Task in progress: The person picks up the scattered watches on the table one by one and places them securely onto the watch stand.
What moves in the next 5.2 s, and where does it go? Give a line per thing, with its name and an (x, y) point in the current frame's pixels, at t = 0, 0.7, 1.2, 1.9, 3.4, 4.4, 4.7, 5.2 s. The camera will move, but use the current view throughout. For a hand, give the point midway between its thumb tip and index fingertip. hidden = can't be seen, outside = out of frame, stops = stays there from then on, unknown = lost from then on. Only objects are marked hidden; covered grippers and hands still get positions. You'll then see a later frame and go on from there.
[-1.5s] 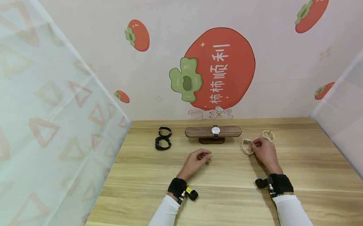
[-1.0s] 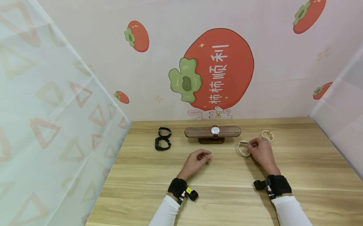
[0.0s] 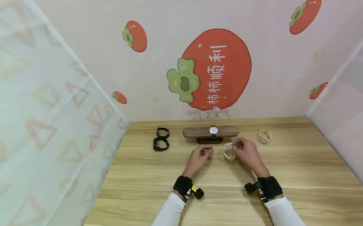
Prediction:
cream wristwatch: (229, 151) (221, 151) (220, 150) (218, 150) (217, 149) (218, 150) stops
left hand: (210, 149) (215, 147) (214, 147) (212, 146) (215, 148) (215, 150) (213, 149) (203, 142)
right hand: (231, 146) (223, 146) (222, 146) (221, 146) (217, 149) stops

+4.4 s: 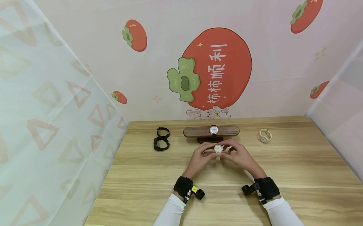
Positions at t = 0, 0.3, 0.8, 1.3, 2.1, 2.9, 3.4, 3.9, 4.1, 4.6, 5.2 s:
cream wristwatch: (218, 150) (219, 150) (220, 150) (222, 150) (226, 148) (238, 138) (242, 134) (240, 130) (238, 130) (236, 130) (235, 130)
left hand: (216, 150) (213, 149) (204, 142) (188, 134) stops
right hand: (216, 150) (217, 150) (217, 150) (219, 149) (222, 147) (237, 138) (241, 133) (238, 129) (236, 129) (235, 129) (233, 129)

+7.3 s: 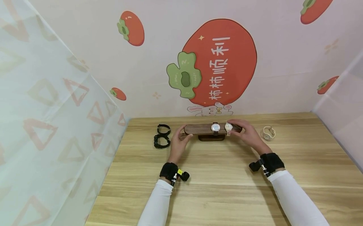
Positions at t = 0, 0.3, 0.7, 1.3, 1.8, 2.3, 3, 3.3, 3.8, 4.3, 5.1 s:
left hand: (187, 130) (187, 130) (187, 130) (187, 130) (187, 130) (187, 130) (184, 130) (182, 132) (186, 140) (191, 145) (192, 147)
right hand: (226, 128) (225, 128) (223, 128) (223, 128) (222, 128) (222, 128) (225, 128) (232, 130) (244, 133) (259, 134) (268, 137)

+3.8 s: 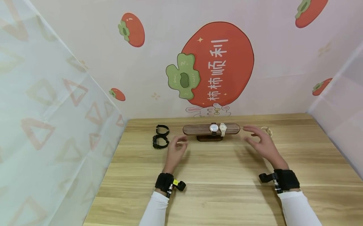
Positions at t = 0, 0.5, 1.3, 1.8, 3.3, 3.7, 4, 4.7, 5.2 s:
cream wristwatch: (267, 131) (267, 131) (264, 134) (265, 135) (252, 138) (247, 139) (243, 141) (228, 145) (217, 145)
left hand: (184, 140) (190, 145) (191, 147) (191, 147) (191, 147) (195, 148) (200, 148) (208, 148) (212, 144)
right hand: (242, 133) (257, 134) (265, 137) (265, 139) (254, 136) (248, 138) (244, 139) (229, 142) (217, 142)

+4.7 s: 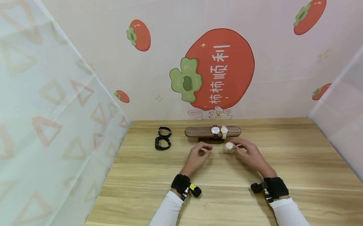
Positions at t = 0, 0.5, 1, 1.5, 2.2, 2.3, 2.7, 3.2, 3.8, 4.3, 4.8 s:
cream wristwatch: (229, 147) (218, 146) (216, 148) (216, 148) (214, 146) (215, 146) (216, 146) (216, 146) stops
right hand: (230, 144) (219, 144) (216, 145) (217, 145) (216, 148) (217, 147) (218, 145) (216, 147) stops

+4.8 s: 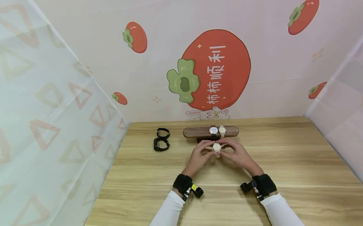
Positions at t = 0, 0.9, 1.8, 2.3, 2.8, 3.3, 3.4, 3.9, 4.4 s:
cream wristwatch: (217, 148) (227, 140) (236, 137) (241, 133) (241, 131) (240, 130) (239, 130) stops
left hand: (214, 148) (199, 140) (186, 133) stops
right hand: (215, 148) (225, 140) (234, 136) (239, 133) (239, 130) (238, 129) (238, 129) (236, 130) (235, 130)

